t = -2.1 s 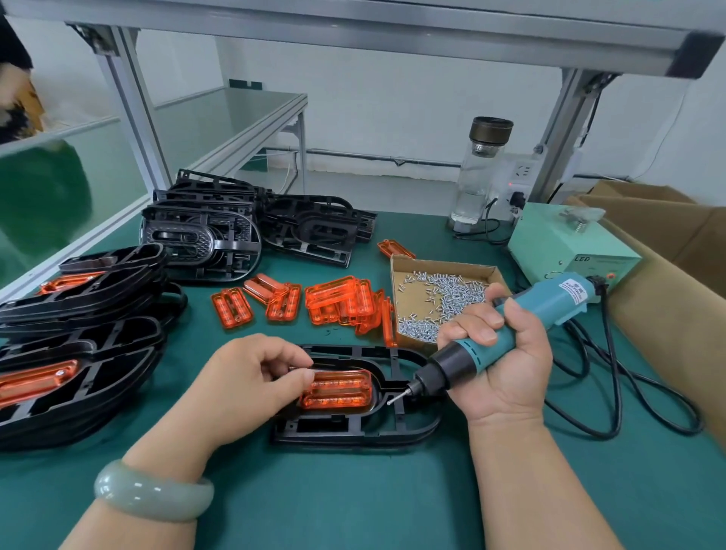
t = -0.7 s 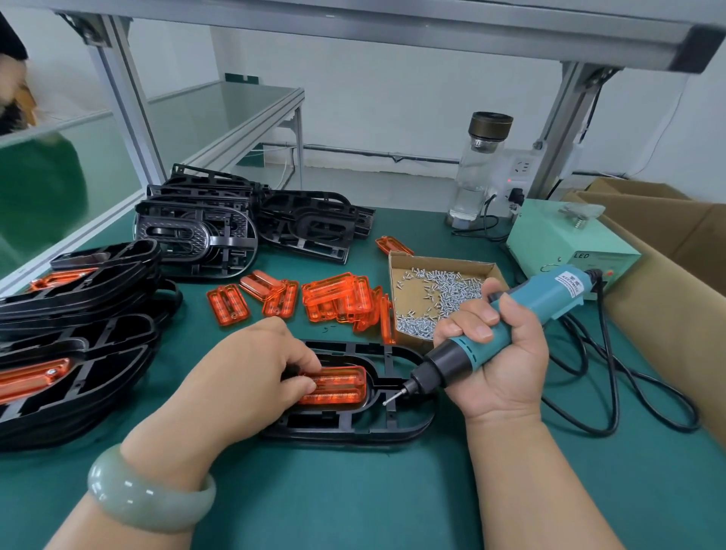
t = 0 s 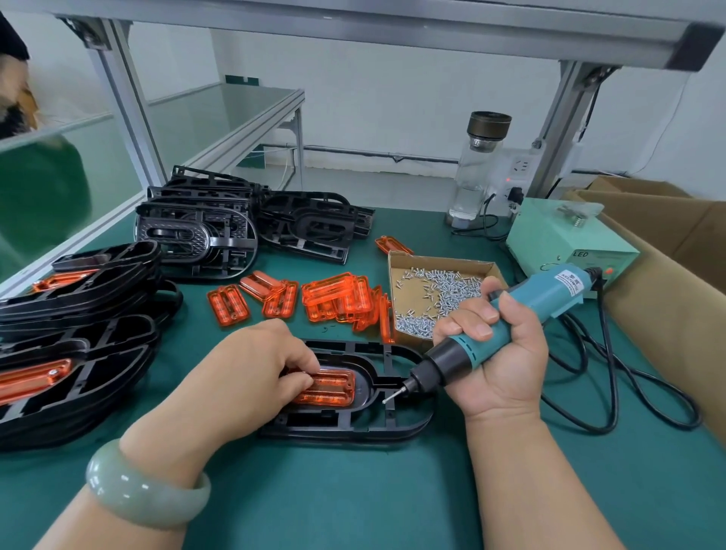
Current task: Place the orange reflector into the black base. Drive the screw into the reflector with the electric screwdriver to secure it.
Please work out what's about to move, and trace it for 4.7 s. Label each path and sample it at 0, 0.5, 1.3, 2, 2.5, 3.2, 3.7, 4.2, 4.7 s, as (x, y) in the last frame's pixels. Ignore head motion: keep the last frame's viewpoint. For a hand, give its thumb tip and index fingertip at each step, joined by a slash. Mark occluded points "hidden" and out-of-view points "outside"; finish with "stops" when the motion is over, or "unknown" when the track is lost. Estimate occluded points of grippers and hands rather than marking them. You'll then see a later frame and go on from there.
orange reflector: (322, 388) (335, 390) stops
left hand: (314, 375)/(324, 373) (320, 384)/(329, 382) (419, 298)/(443, 279) (441, 296)/(435, 304) (382, 262)/(385, 244) (346, 332)/(359, 327) (355, 335)/(366, 342) (355, 335)/(367, 330) (355, 338)/(361, 357)
right hand: (494, 296)/(491, 285) (495, 296)/(492, 284) (489, 291)/(486, 280) (490, 289)/(484, 279) (488, 291)/(487, 280) (514, 278)/(504, 287) (492, 277)/(491, 289) (492, 278)/(492, 290) (485, 281)/(490, 287)

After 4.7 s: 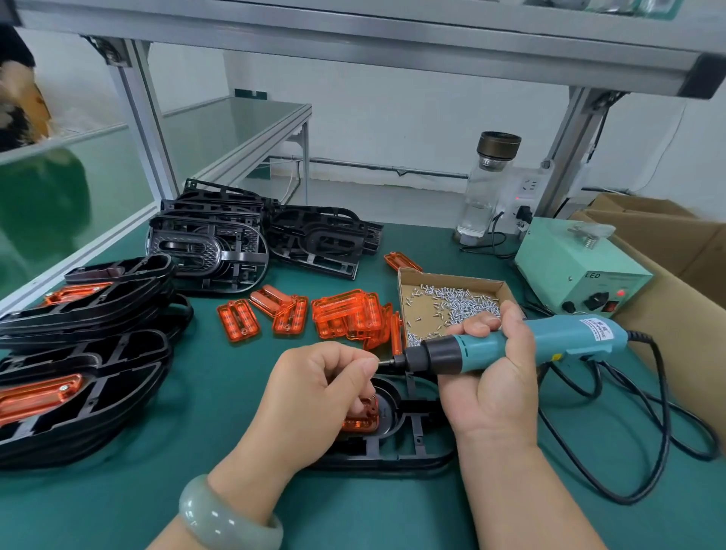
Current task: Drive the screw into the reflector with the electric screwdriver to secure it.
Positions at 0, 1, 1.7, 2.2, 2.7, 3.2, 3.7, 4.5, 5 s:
teal electric screwdriver: (510, 346) (511, 346) (541, 328) (530, 317) (527, 309) (480, 273) (450, 259) (460, 267) (489, 268)
small silver screw: (378, 364) (369, 366) (395, 409) (387, 412) (388, 414) (383, 417) stops
left hand: (370, 359)/(376, 379) (387, 369)/(386, 349) (370, 402)/(373, 402) (369, 402)/(372, 405) (369, 401)/(374, 400) (370, 400)/(376, 395) (369, 402)/(380, 401) (370, 402)/(386, 391) (369, 404)/(383, 400)
right hand: (501, 302)/(505, 309) (508, 301)/(508, 306) (510, 295)/(509, 296) (486, 295)/(490, 293) (476, 296)/(478, 290) (410, 293)/(416, 267) (383, 293)/(384, 269) (386, 314)/(393, 298) (411, 298)/(412, 271)

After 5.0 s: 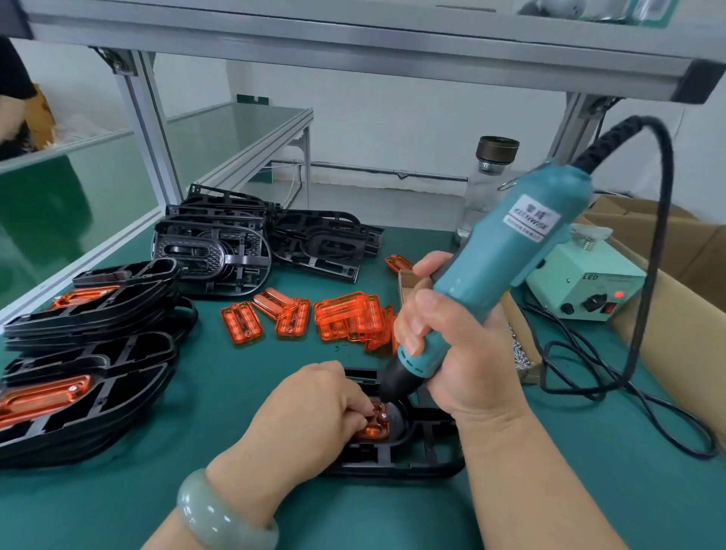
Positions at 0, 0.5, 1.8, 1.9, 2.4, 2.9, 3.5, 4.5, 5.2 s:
teal electric screwdriver: (485, 270) (519, 321) (512, 333) (513, 333) (518, 334) (508, 341) (499, 342) (500, 345) (506, 348)
orange reflector: (372, 422) (371, 420) (358, 417) stops
left hand: (370, 404)/(383, 400) (371, 406)/(381, 403) (456, 299)/(444, 306) (451, 294)/(446, 303) (336, 309)/(350, 299) (343, 375)/(348, 353) (353, 363)/(364, 355) (360, 370)/(369, 368) (360, 378)/(369, 371)
right hand: (410, 299)/(410, 273) (471, 314)/(475, 299) (483, 313)/(486, 301) (483, 313)/(486, 300) (499, 310)/(500, 301) (501, 298)/(503, 309) (500, 299)/(494, 311) (493, 307)/(497, 305) (497, 306)/(502, 306)

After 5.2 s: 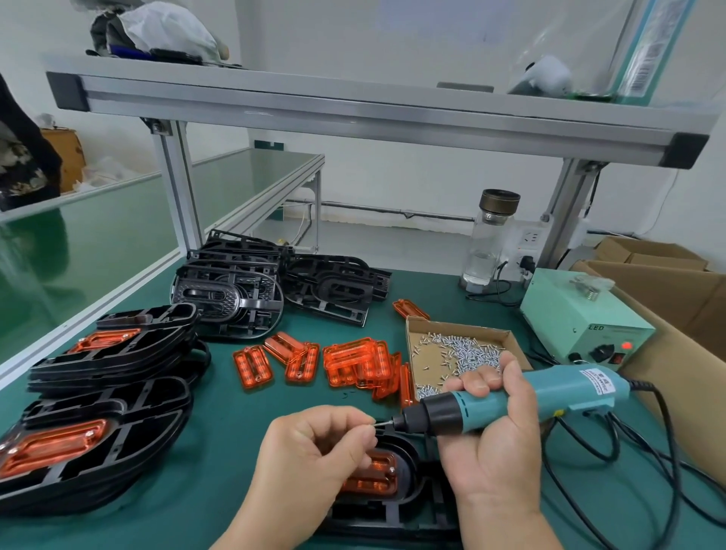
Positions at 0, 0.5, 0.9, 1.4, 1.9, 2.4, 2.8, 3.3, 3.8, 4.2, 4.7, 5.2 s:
teal electric screwdriver: (514, 403) (532, 399) (529, 393) (518, 380) (502, 374) (461, 342) (410, 325) (422, 324) (434, 324) (428, 321) (413, 324) (410, 324)
black plastic base: (391, 479) (391, 479) (402, 488) (419, 489) stops
orange reflector: (369, 473) (369, 473) (372, 477) (391, 480) stops
small silver screw: (375, 425) (384, 425) (378, 439) (370, 460) (366, 470) stops
left hand: (369, 430)/(379, 424) (324, 438)/(340, 440) (355, 484)/(356, 456) (376, 492)/(372, 450) (375, 491)/(371, 453) (373, 494)/(369, 464) (376, 497)/(375, 478) (375, 492)/(380, 479) (372, 482)/(377, 452) (377, 486)/(379, 477) (377, 489)/(378, 474) (375, 485)/(382, 467)
right hand: (503, 360)/(508, 359) (522, 356)/(523, 357) (504, 355)/(511, 356) (468, 348)/(480, 346) (449, 361)/(458, 349) (389, 359)/(401, 332) (350, 364)/(350, 331) (361, 358)/(364, 328) (371, 351)/(372, 326) (366, 352)/(370, 336) (351, 369)/(358, 358) (352, 367)/(351, 343)

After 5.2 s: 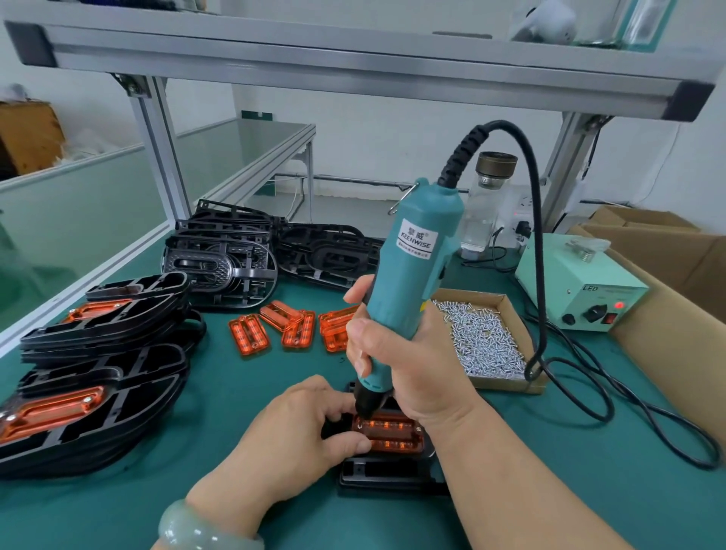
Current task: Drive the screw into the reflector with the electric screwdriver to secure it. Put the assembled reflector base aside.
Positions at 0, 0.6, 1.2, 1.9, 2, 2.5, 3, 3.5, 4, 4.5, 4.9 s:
teal electric screwdriver: (405, 280) (501, 305) (525, 353) (539, 359) (540, 360) (533, 361) (516, 361) (516, 362) (510, 362) (502, 362) (502, 355)
black plastic base: (414, 441) (417, 441) (419, 440) (409, 437) (400, 429) (268, 401) (96, 402) (87, 387) (96, 384) stops
orange reflector: (388, 433) (389, 433) (388, 436) (381, 432) (371, 428) (231, 405) (70, 400) (68, 387) (62, 387) stops
small silver screw: (418, 432) (418, 432) (418, 432) (410, 422) (400, 416) (273, 386) (122, 382) (111, 369) (101, 372) hidden hidden
small silver screw: (360, 428) (360, 428) (360, 428) (352, 435) (342, 433) (191, 413) (25, 403) hidden hidden hidden hidden
left hand: (373, 441)/(379, 423) (370, 437)/(373, 403) (378, 382)/(384, 355) (392, 383)/(391, 357) (381, 377)/(379, 353) (249, 355)/(261, 333) (89, 367)/(107, 347) (75, 370)/(96, 332) (101, 331)/(109, 324) (230, 257)/(235, 261) (235, 264)/(241, 230)
right hand: (347, 325)/(346, 301) (440, 291)/(459, 285) (515, 323)/(516, 315) (562, 332)/(545, 312) (560, 333)/(544, 312) (536, 326)/(531, 318) (507, 326)/(509, 323) (505, 327)/(506, 325) (498, 327)/(498, 325) (489, 329)/(490, 322) (491, 325)/(488, 317)

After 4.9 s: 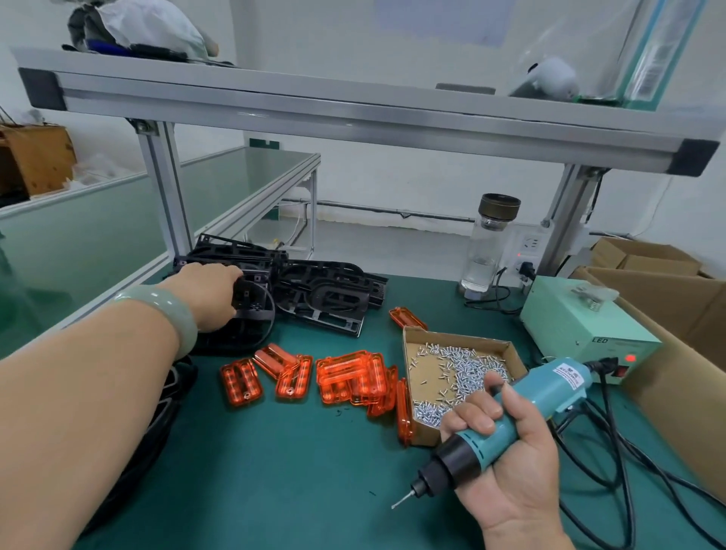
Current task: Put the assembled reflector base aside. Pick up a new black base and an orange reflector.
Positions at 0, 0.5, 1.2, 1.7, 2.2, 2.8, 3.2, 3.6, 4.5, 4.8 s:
teal electric screwdriver: (510, 422) (508, 422) (516, 420) (554, 432) (555, 433) (555, 436) (553, 436) (540, 433) (528, 433) (529, 433)
black plastic base: (225, 312) (226, 310) (263, 301) (339, 360) (350, 479) (360, 486) (365, 496) (358, 499) stops
orange reflector: (240, 382) (240, 382) (240, 382) (240, 382) (240, 382) (240, 382) (240, 382) (256, 376) (291, 363) (277, 359)
left hand: (231, 306)/(240, 269) (210, 305)/(235, 266) (263, 288)/(270, 263) (341, 358)/(356, 338) outside/(356, 506) outside/(382, 528) outside/(390, 522) (286, 374)/(263, 342) (284, 357)/(289, 350) (256, 351)/(262, 342)
right hand: (499, 387)/(495, 377) (497, 384)/(495, 376) (503, 384)/(501, 376) (575, 409)/(545, 378) (579, 412)/(550, 378) (573, 411)/(547, 378) (571, 413)/(544, 380) (555, 411)/(531, 378) (541, 406)/(520, 377) (540, 405)/(519, 378)

